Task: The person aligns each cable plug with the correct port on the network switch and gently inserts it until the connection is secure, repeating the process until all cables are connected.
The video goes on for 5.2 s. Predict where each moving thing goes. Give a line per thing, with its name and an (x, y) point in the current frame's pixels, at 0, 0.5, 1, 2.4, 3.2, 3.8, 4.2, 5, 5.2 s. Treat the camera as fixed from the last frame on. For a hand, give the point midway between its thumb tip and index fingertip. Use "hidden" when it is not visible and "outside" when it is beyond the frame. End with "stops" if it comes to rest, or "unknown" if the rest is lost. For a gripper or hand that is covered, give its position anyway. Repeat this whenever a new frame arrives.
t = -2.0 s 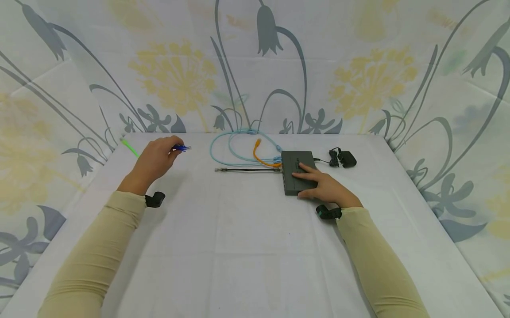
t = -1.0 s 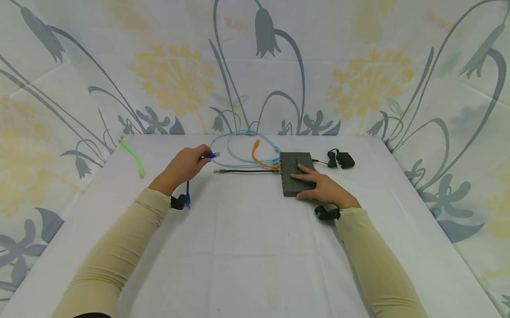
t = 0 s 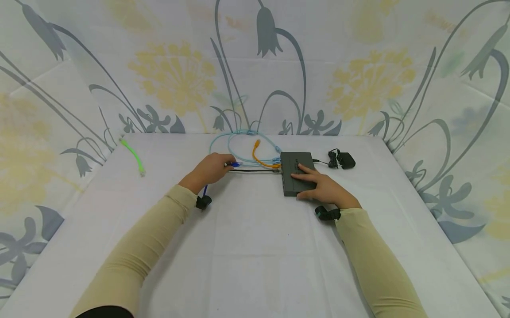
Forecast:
short dark blue ethernet cable: (206, 188) (241, 168) (252, 171) (268, 174) (272, 173) (274, 174) stops
left hand: (238, 166) (246, 169) (254, 171) (271, 174) (275, 174) stops

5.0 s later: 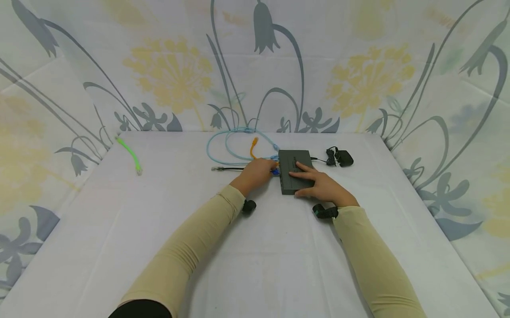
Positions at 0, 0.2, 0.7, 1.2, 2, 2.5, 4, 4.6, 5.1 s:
short dark blue ethernet cable: (275, 172) (276, 172) (276, 172) (276, 173) (276, 173) (276, 174) (249, 180) stops
left hand: (276, 171) (276, 172) (275, 172) (275, 172) (277, 172) (277, 172) (259, 174) (239, 174) (221, 174)

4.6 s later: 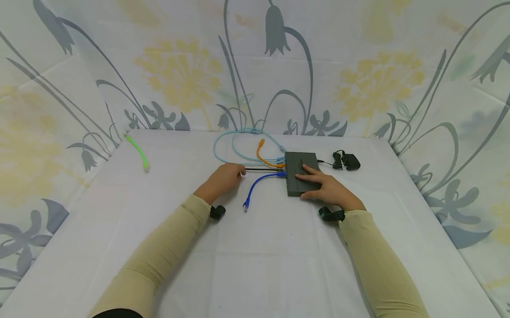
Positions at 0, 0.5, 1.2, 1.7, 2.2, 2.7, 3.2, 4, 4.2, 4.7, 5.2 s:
left hand: (246, 174) (228, 174) (205, 170) (191, 169) (178, 169) (166, 169) (156, 167) (149, 166) (151, 167) (158, 168) (165, 168)

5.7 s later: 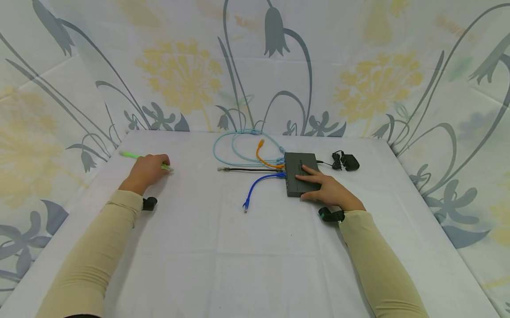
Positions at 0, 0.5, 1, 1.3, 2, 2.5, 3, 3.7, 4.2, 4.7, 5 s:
short green ethernet cable: (141, 158) (143, 163) (149, 170) (153, 174) (169, 178) (177, 181) (184, 182) (199, 181) (209, 181) (222, 181) (226, 181)
left hand: (172, 169) (180, 171) (188, 173) (196, 173) (213, 178) (221, 178) (229, 178) (244, 179) (253, 180) (264, 178) (268, 179)

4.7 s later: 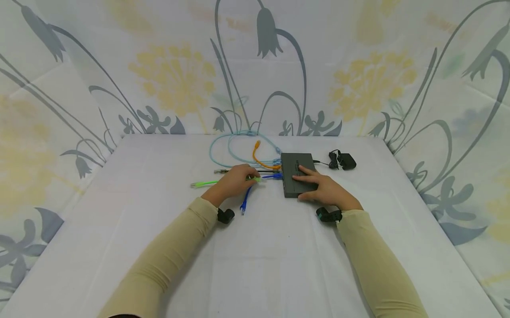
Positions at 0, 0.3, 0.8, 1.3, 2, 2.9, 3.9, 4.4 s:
short green ethernet cable: (218, 183) (222, 183) (229, 181) (237, 179) (242, 180) stops
left hand: (261, 180) (265, 180) (270, 179) (275, 178) (277, 178) (278, 177) stops

